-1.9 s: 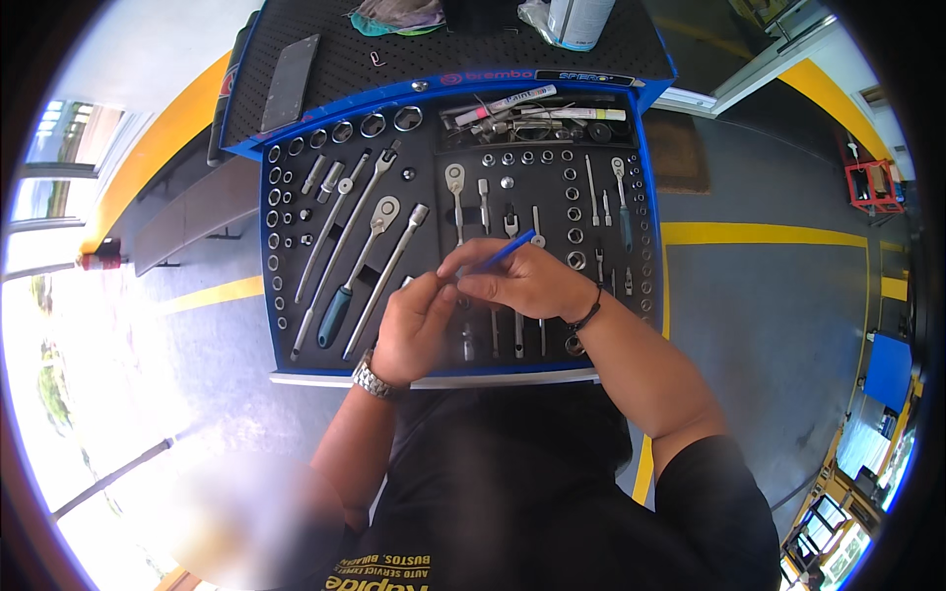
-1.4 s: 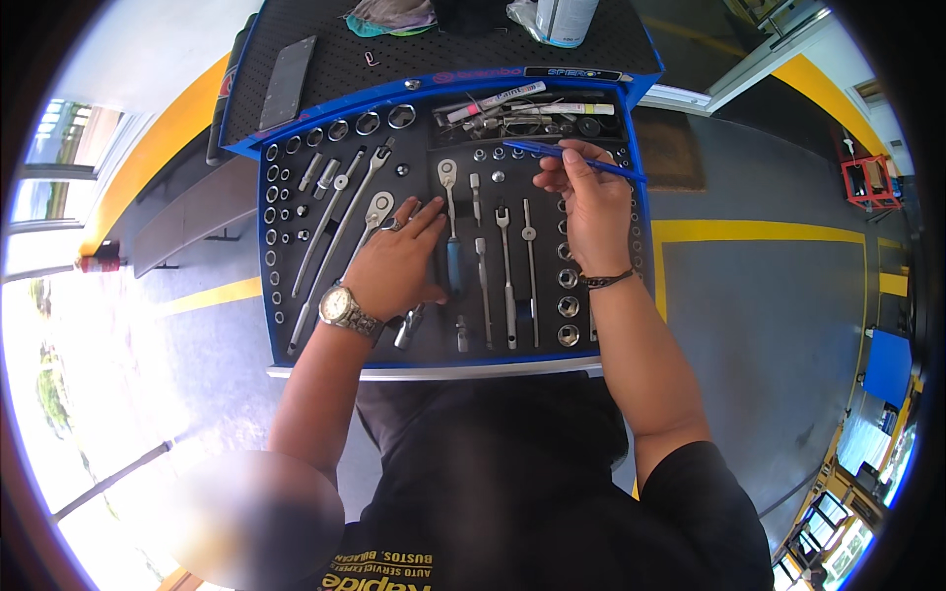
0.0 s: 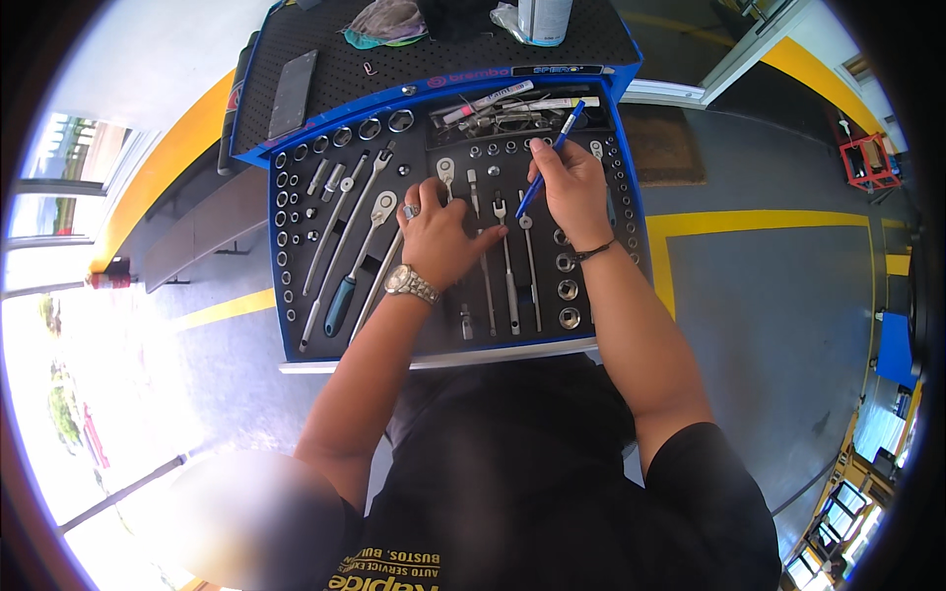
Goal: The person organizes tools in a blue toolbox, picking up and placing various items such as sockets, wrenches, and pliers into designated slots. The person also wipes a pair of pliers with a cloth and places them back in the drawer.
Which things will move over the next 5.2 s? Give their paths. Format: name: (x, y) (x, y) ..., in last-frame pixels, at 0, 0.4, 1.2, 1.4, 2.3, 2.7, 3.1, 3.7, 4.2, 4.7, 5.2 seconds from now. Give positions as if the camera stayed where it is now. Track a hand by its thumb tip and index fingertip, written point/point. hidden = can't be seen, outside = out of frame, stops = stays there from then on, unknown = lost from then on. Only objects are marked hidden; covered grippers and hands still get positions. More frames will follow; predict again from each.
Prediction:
blue pen: (550, 158) (579, 151) (494, 196) (462, 138) (500, 129) stops
wide foam tray with ratchet and sockets: (511, 241) (511, 241) (511, 241) (511, 241) (511, 241) (511, 241) (511, 241) (511, 241) (509, 230) (437, 239) (326, 243)
narrow foam tray with small ratchet and sockets: (618, 214) (618, 214) (618, 214) (618, 214) (618, 214) (618, 214) (618, 214) (618, 214) (618, 214) (618, 214) (598, 228)
left hand: (500, 234)/(460, 218) (499, 223)/(457, 219) (478, 236)/(472, 216) (432, 176)/(425, 166) (457, 224)/(447, 204) (478, 256)/(457, 214) (463, 254)/(479, 196) (459, 255)/(479, 209) (463, 249)/(480, 202) (393, 259)/(395, 204) (291, 267)/(294, 232)
right hand: (533, 141)/(531, 165) (574, 125)/(571, 151) (484, 189)/(483, 199) (482, 175)/(476, 184) (559, 141)/(554, 141) (524, 166)/(521, 163) (510, 175)/(508, 172) (576, 123)/(579, 124) (555, 132)/(561, 132) (511, 159)/(503, 162) (551, 189)/(588, 164)

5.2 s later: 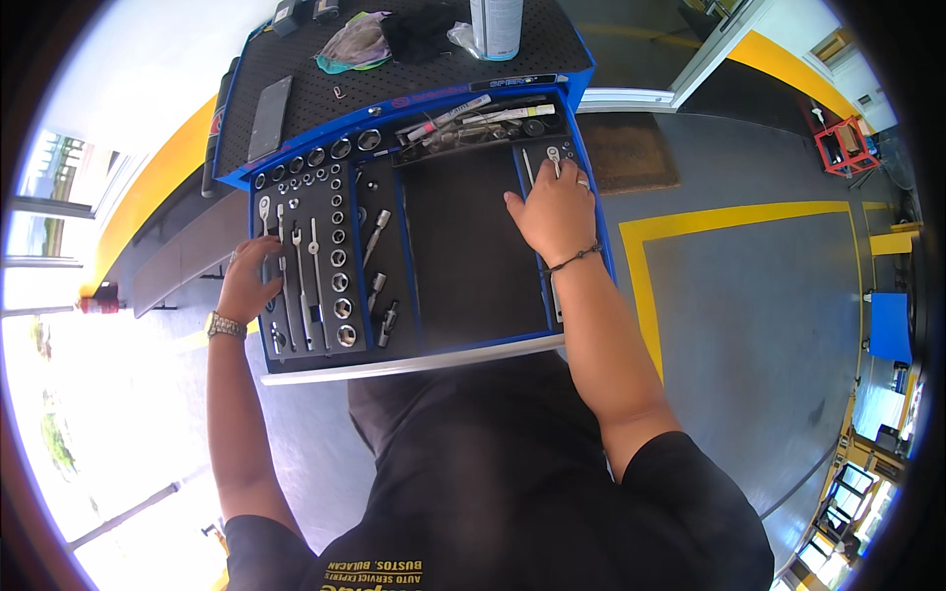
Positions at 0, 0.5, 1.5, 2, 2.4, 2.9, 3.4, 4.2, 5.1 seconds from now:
narrow foam tray with small ratchet and sockets: (562, 229) (571, 227) (537, 236) (475, 219) (494, 296) (503, 309) (508, 312) (510, 311) (471, 282)
left hand: (274, 282)/(276, 249) (540, 252)/(527, 237) (507, 222)/(495, 213) (473, 249)/(450, 224) (359, 329)/(351, 310) (440, 361)/(417, 336) (434, 377)/(420, 342) (427, 330)/(435, 279) (432, 291)/(401, 231)
right hand: (517, 197)/(552, 171) (561, 184)/(583, 169) (551, 183)/(555, 192) (476, 181)/(474, 181) (473, 288)/(491, 258) (484, 306)/(496, 272) (530, 333)/(534, 269) (572, 324)/(565, 258) (539, 298)/(565, 234)

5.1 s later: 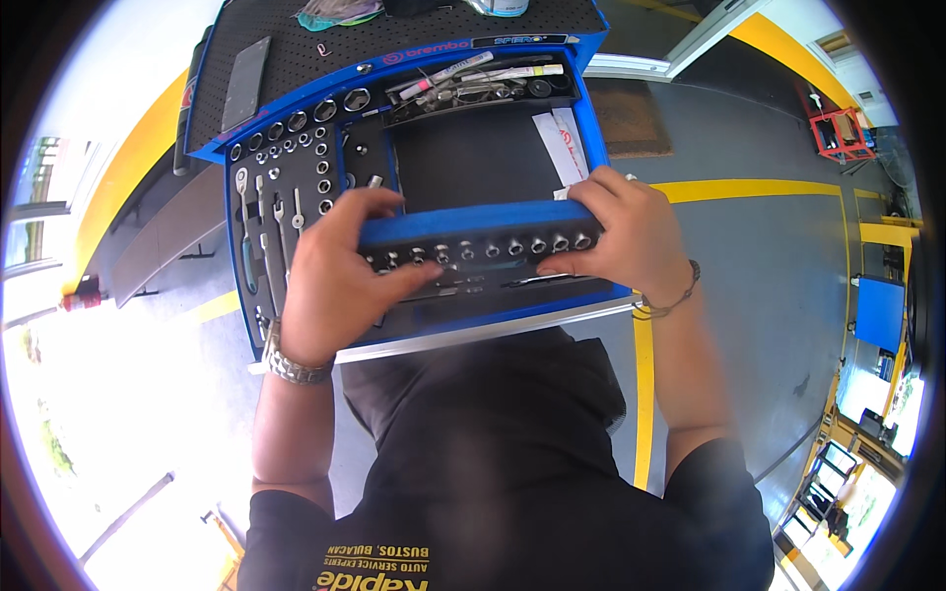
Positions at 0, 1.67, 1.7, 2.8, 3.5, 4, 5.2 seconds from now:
narrow foam tray with small ratchet and sockets: (477, 257) (310, 265) stops
white paper strip with red lettering: (563, 146) (549, 137) (548, 137) (510, 286) (499, 294) stops
crumpled white paper scrap: (562, 194) hidden hidden (550, 226) (534, 250) (534, 250) (546, 234)
black sandpaper piece: hidden hidden hidden hidden (567, 225) (565, 208) (484, 267)
left hand: (431, 268)/(393, 201) (209, 298)/(219, 289) stops
right hand: (547, 271)/(576, 202) (540, 155)/(567, 143) (541, 155)/(567, 142) (578, 215)/(569, 191) (575, 241)/(572, 197) (582, 208)/(563, 166) (562, 212)/(548, 194)

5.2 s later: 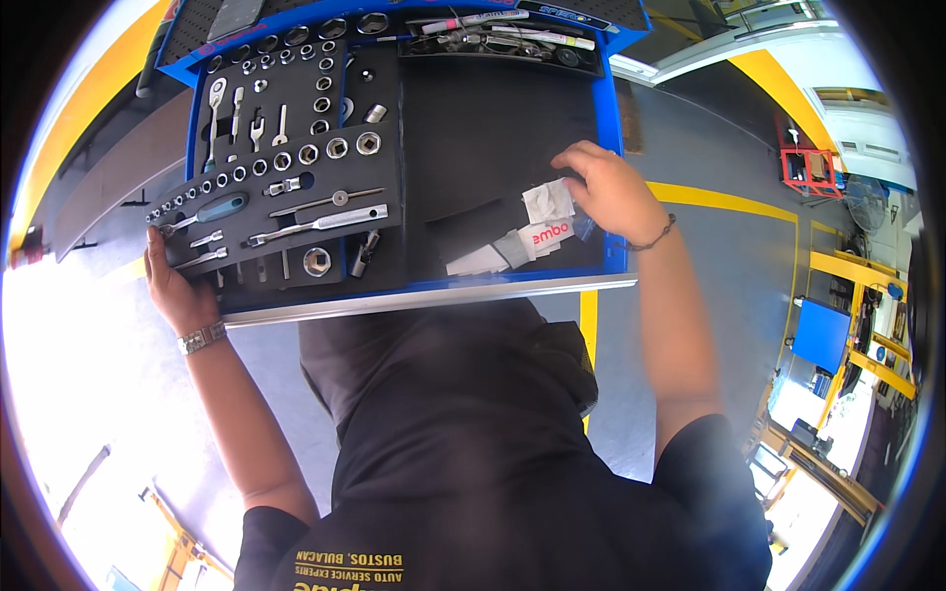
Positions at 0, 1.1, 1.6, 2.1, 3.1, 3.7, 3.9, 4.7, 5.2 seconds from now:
wide foam tray with ratchet and sockets: (270, 149) (270, 149) (270, 149) (270, 149) (270, 149) (284, 159) (289, 158) (496, 129) (514, 125)
narrow foam tray with small ratchet and sockets: (275, 204) (483, 220) (499, 241) (498, 238) (498, 238) (515, 242) stops
left hand: (149, 233)/(164, 220) (339, 198)/(330, 170) (412, 263)/(407, 191) (406, 256)/(410, 201) (276, 163)/(249, 144) (248, 215)/(234, 216) (228, 212)/(230, 208) (290, 134)/(350, 101) (384, 152)/(379, 96)
right hand: (565, 182)/(554, 162) (602, 194)/(594, 178) (564, 242)/(579, 194) (559, 253)/(575, 190) (540, 261)/(555, 190) (339, 237)/(375, 191) (340, 236)/(364, 209) (541, 179)/(509, 159) (538, 172)/(514, 157)

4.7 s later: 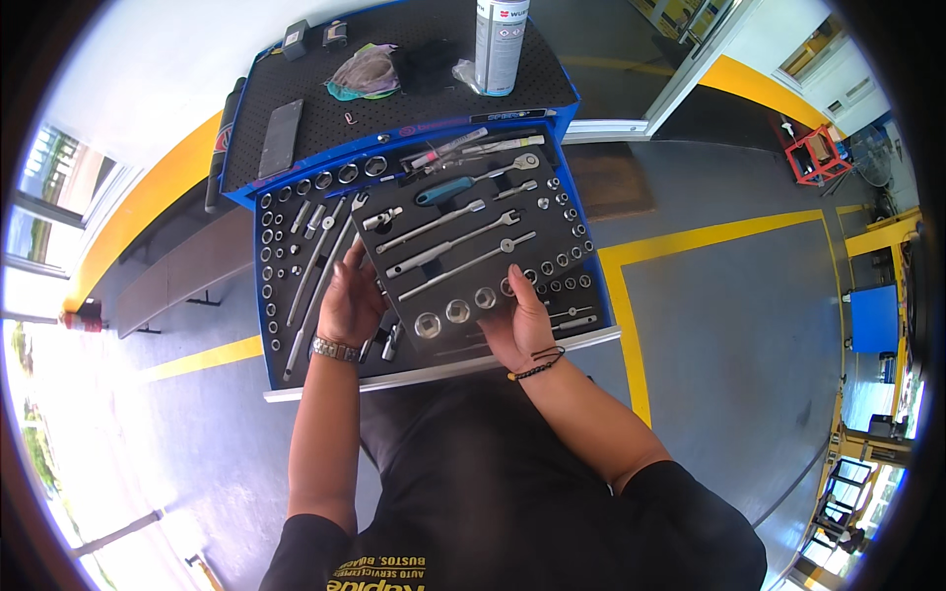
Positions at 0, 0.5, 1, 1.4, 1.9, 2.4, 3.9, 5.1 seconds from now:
wide foam tray with ratchet and sockets: (467, 241) (484, 233) (521, 170) (499, 219) (495, 225) (491, 225) (491, 224) (494, 237)
left hand: (333, 261)/(373, 231) (399, 268)/(394, 223) (369, 303)/(377, 284) (366, 294)/(367, 277) (380, 293)/(378, 280) (377, 289)/(380, 280) (424, 229)/(398, 196) (415, 237)/(397, 230)
right hand: (514, 269)/(492, 258) (514, 263)/(498, 255) (606, 162)/(593, 123) (501, 189)/(467, 160) (497, 192)/(466, 168) (464, 195)/(470, 167) (563, 197)/(577, 186) (604, 231)/(603, 239)

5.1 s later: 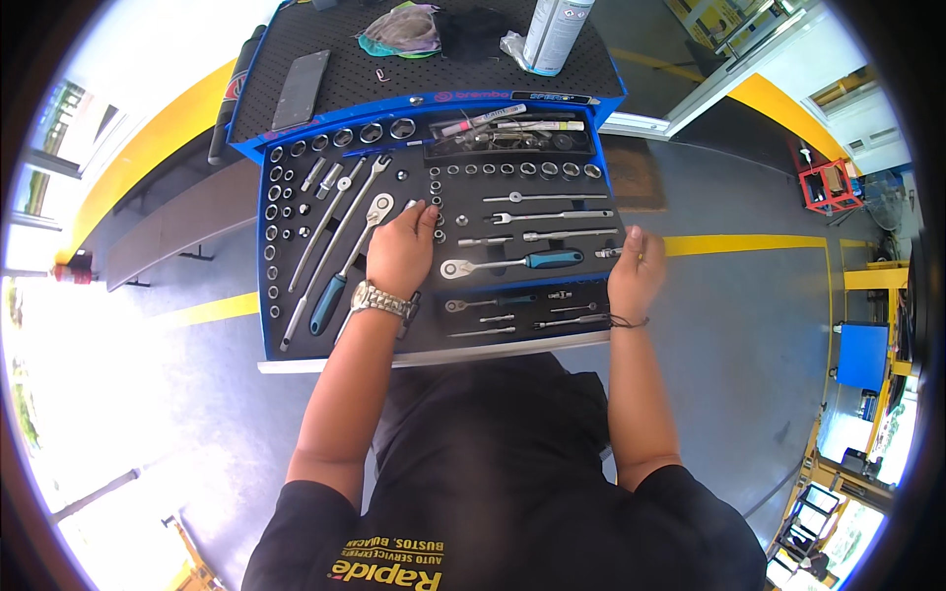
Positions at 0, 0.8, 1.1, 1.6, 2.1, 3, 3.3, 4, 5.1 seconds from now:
blue toolbox drawer: (440, 233) (440, 233) (440, 233) (440, 233) (440, 233) (440, 233) (440, 233) (440, 233) (430, 210)
left hand: (437, 210)/(416, 200) (447, 282)/(431, 223) (448, 279)/(431, 229) (443, 281)/(433, 256) (442, 276)/(438, 249) (435, 254)/(427, 159) (429, 278)/(444, 179) (432, 328)/(444, 235) (430, 325)/(428, 313)
right hand: (632, 230)/(629, 236) (608, 257)/(621, 228) (603, 269)/(619, 219) (603, 263)/(618, 236) (597, 260)/(597, 237) (589, 249)/(591, 252) (590, 249)/(592, 250) (594, 245)/(610, 246) (498, 313)/(514, 305)

